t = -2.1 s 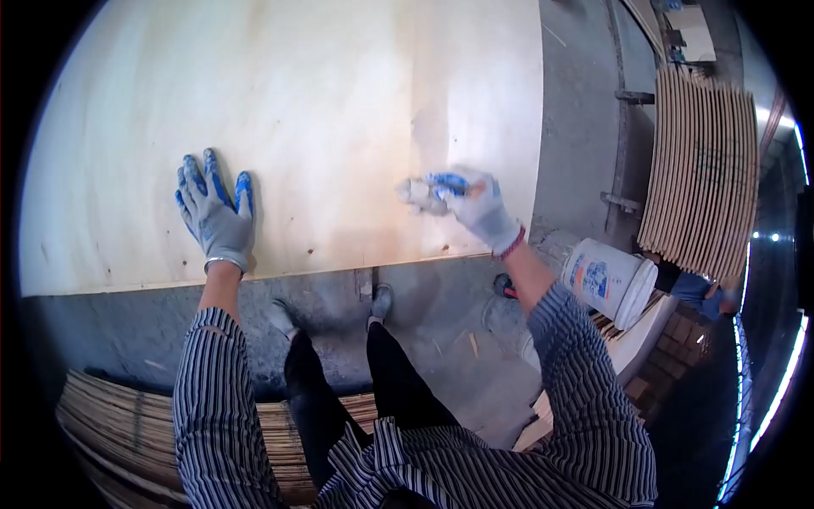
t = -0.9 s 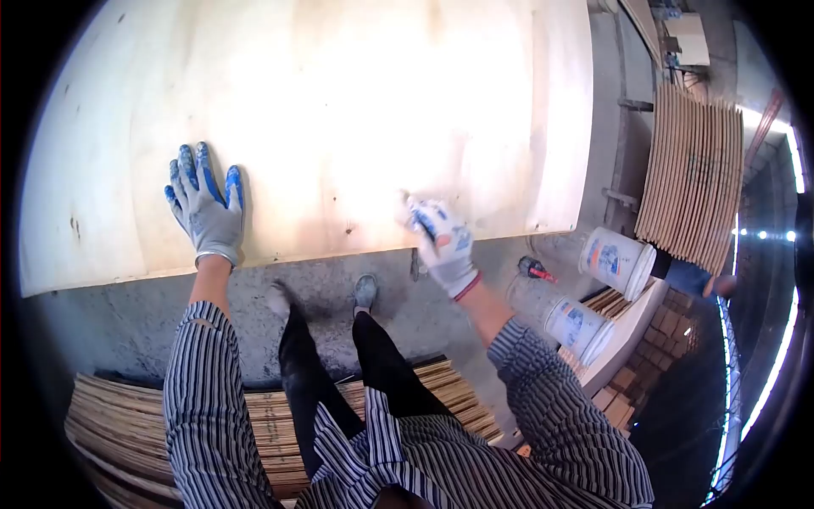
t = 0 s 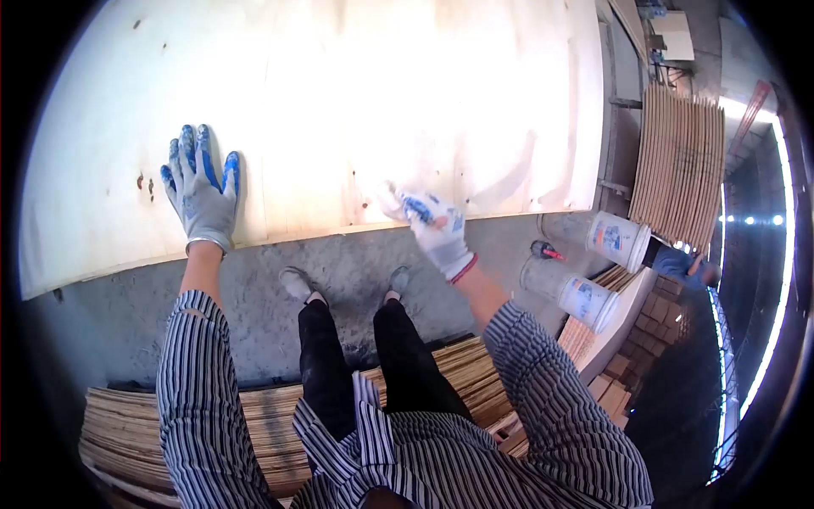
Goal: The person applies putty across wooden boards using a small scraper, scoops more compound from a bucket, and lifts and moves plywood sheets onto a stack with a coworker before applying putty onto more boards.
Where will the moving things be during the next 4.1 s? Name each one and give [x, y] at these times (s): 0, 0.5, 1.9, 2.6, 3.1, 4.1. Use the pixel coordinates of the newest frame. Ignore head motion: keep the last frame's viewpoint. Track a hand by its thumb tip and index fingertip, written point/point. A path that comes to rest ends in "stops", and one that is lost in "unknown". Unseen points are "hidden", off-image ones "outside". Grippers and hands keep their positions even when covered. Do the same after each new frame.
small putty scraper: [399, 204] [366, 118] [341, 200] [353, 209] [208, 264] [151, 202]
right hand: [411, 212]/[403, 196] [383, 109]/[362, 94] [349, 208]/[346, 191] [368, 215]/[366, 202] [208, 258]/[210, 247] [149, 199]/[151, 185]

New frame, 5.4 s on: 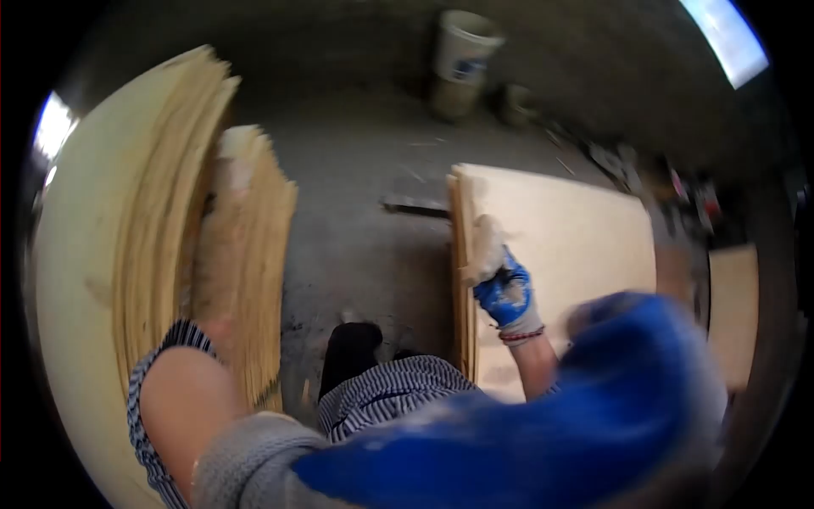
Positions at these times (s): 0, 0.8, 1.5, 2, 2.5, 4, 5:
small putty scraper: [490, 255] [147, 39] [143, 54] [169, 43] [106, 101] [59, 268] [43, 220]
left hand: [629, 494]/[695, 430] [72, 304]/[66, 303] [82, 310]/[76, 313] [88, 318]/[81, 322] [85, 310]/[79, 311] [100, 414]/[96, 420] [112, 449]/[108, 453]
right hand: [484, 264]/[481, 233] [149, 32]/[143, 36] [138, 49]/[139, 49] [171, 37]/[167, 43] [104, 95]/[101, 104] [57, 269]/[57, 269] [41, 214]/[40, 217]

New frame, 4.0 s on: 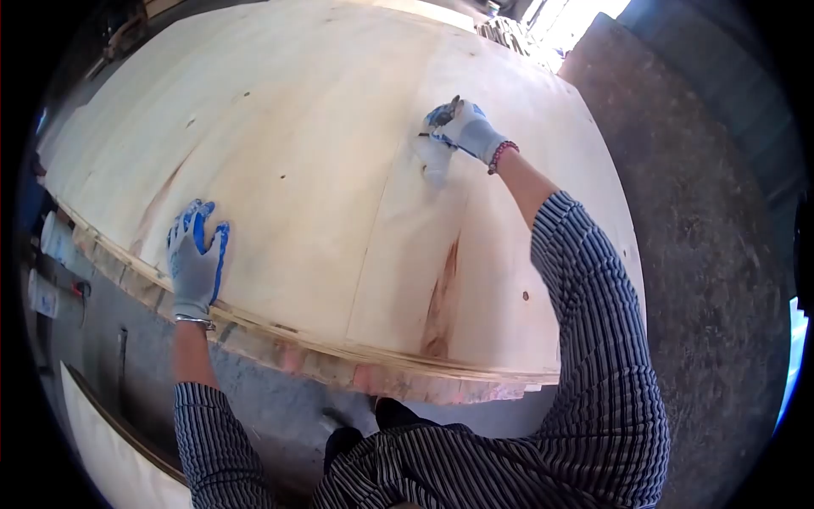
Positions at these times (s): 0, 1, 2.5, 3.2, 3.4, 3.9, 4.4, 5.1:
small putty scraper: [438, 137] [509, 98] [636, 290] [604, 346] [645, 344] [648, 302] [630, 356] [578, 364]
left hand: [220, 226]/[211, 207] [180, 194]/[174, 176] [482, 334]/[472, 318] [454, 328]/[447, 312] [433, 313]/[429, 293] [401, 306]/[396, 287] [414, 317]/[411, 302] [467, 327]/[459, 313]
right hand: [438, 132]/[437, 129] [520, 95]/[514, 90] [643, 291]/[641, 281] [607, 348]/[604, 340] [649, 344]/[647, 332] [650, 299]/[652, 296] [634, 356]/[632, 343] [581, 363]/[576, 350]

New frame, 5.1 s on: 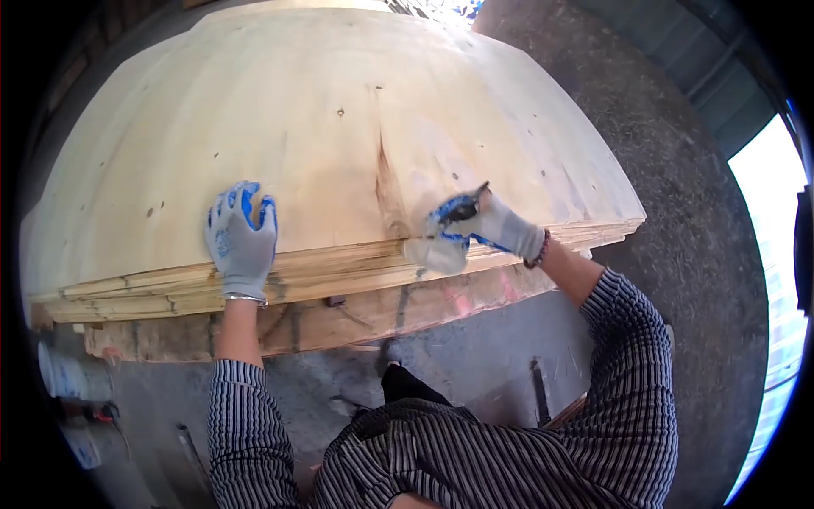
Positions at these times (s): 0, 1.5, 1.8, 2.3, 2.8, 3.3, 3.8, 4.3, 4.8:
small putty scraper: [443, 232] [286, 139] [271, 113] [216, 220] [232, 73] [230, 77] [163, 219] [95, 189] [142, 128]
left hand: [263, 202]/[252, 191] [85, 237]/[79, 226] [86, 242]/[81, 233] [85, 245]/[82, 238] [65, 253]/[61, 244] [64, 256]/[59, 243] [66, 251]/[64, 242] [45, 252]/[46, 243] unknown
right hand: [444, 227]/[433, 213] [297, 143]/[296, 126] [269, 105]/[271, 107] [213, 218]/[212, 209] [237, 65]/[232, 66] [230, 72]/[238, 67] [164, 222]/[164, 210] [95, 184]/[97, 168] [138, 118]/[146, 117]

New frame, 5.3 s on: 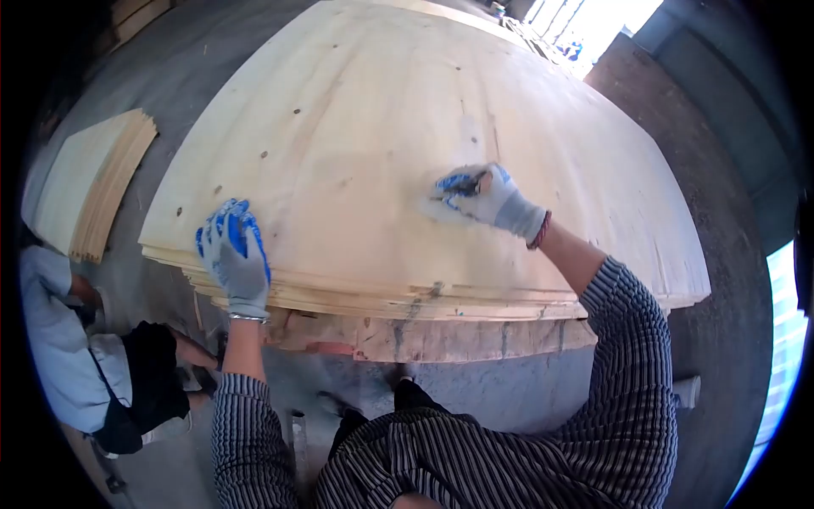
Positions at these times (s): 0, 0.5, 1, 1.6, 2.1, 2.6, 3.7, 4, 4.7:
small putty scraper: [450, 196] [357, 131] [317, 86] [195, 207] [269, 49] [271, 72] [240, 140] [169, 230] [268, 135]
left hand: [247, 221]/[244, 205] [167, 198]/[163, 183] [165, 209]/[159, 192] [161, 211]/[163, 191] [157, 218]/[162, 192] [157, 228]/[163, 198] [128, 314]/[127, 301] [134, 305]/[134, 291] [133, 324]/[131, 308]
right hand: [448, 198]/[442, 189] [366, 120]/[364, 113] [317, 78]/[321, 78] [197, 203]/[198, 193] [272, 42]/[274, 39] [268, 68]/[280, 66] [228, 141]/[251, 131] [166, 230]/[173, 217] [258, 131]/[270, 128]

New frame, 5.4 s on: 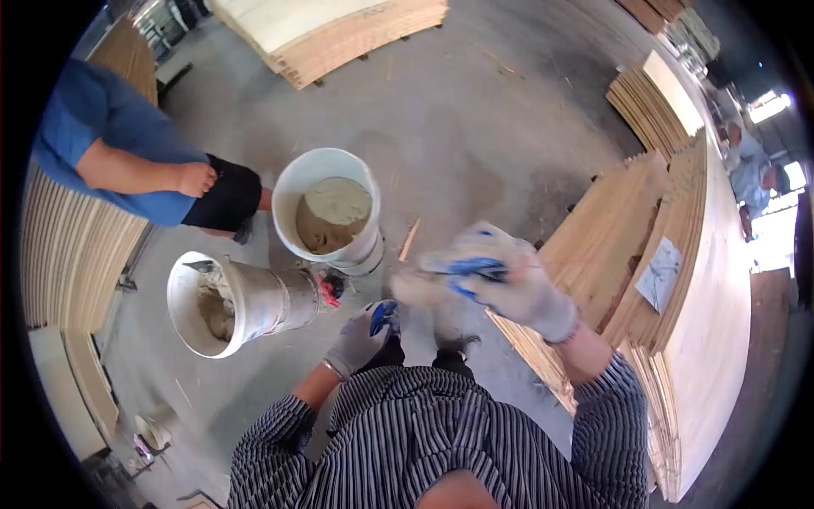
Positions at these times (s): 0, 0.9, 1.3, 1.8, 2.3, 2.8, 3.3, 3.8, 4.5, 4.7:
small putty scraper: [439, 275] [561, 344] [579, 385] [601, 361] [622, 332] [651, 362] hidden hidden hidden hidden
large knotted plywood sheet: [715, 280] [715, 280] [715, 280] [715, 280] [715, 280] [715, 280] [724, 328] [717, 326] [710, 339] [720, 346]
left hand: [392, 326]/[392, 305] [691, 392]/[706, 388] [720, 425]/[725, 427] [769, 348]/[770, 351] [758, 312]/[761, 324] [720, 294]/[725, 308] [697, 297]/[701, 305] [699, 292]/[699, 299] [693, 332]/[693, 345] [689, 356]/[689, 369]
right hand: [464, 284]/[448, 262] [555, 345]/[558, 340] [574, 381]/[578, 378] [600, 353]/[601, 351] [623, 323]/[625, 326] [654, 350]/[651, 355] [660, 347]/[658, 353] [639, 332]/[639, 333] [633, 313]/[633, 313] [658, 316]/[659, 314]

